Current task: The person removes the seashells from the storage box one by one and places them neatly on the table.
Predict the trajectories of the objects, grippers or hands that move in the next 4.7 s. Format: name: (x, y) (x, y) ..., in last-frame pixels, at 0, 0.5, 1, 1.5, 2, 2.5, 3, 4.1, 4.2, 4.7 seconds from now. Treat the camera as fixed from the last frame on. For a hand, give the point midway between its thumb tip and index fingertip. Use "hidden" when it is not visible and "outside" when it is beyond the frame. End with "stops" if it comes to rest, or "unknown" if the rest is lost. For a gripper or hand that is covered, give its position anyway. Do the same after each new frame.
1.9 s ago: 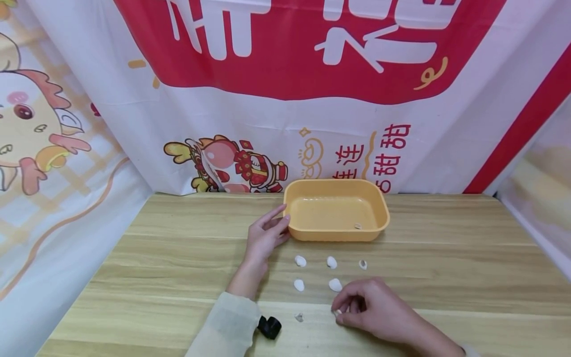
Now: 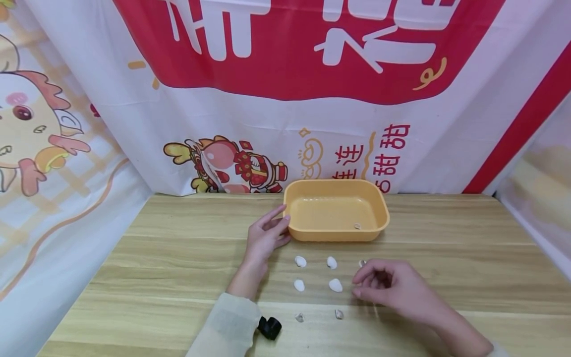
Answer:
small cream seashell with brown markings: (358, 226) (358, 226) (358, 226) (358, 226) hidden hidden hidden (339, 227) (339, 227) (334, 209)
right hand: (351, 288) (361, 276) (365, 244) (356, 216) (346, 223) (352, 222) (341, 225) (334, 221) (334, 223) (328, 208)

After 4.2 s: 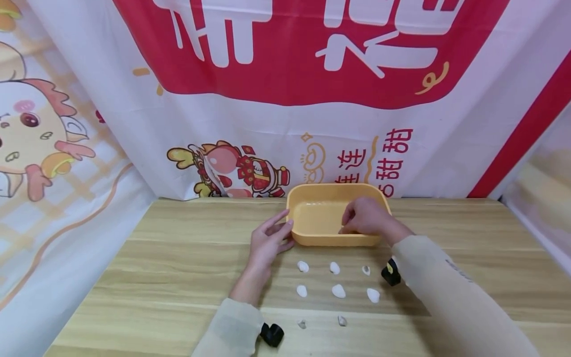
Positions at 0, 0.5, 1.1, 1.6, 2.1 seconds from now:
small cream seashell with brown markings: (342, 231) (336, 213) (342, 215) (366, 295) (376, 324)
right hand: (337, 228) (331, 213) (339, 214) (363, 293) (370, 319)

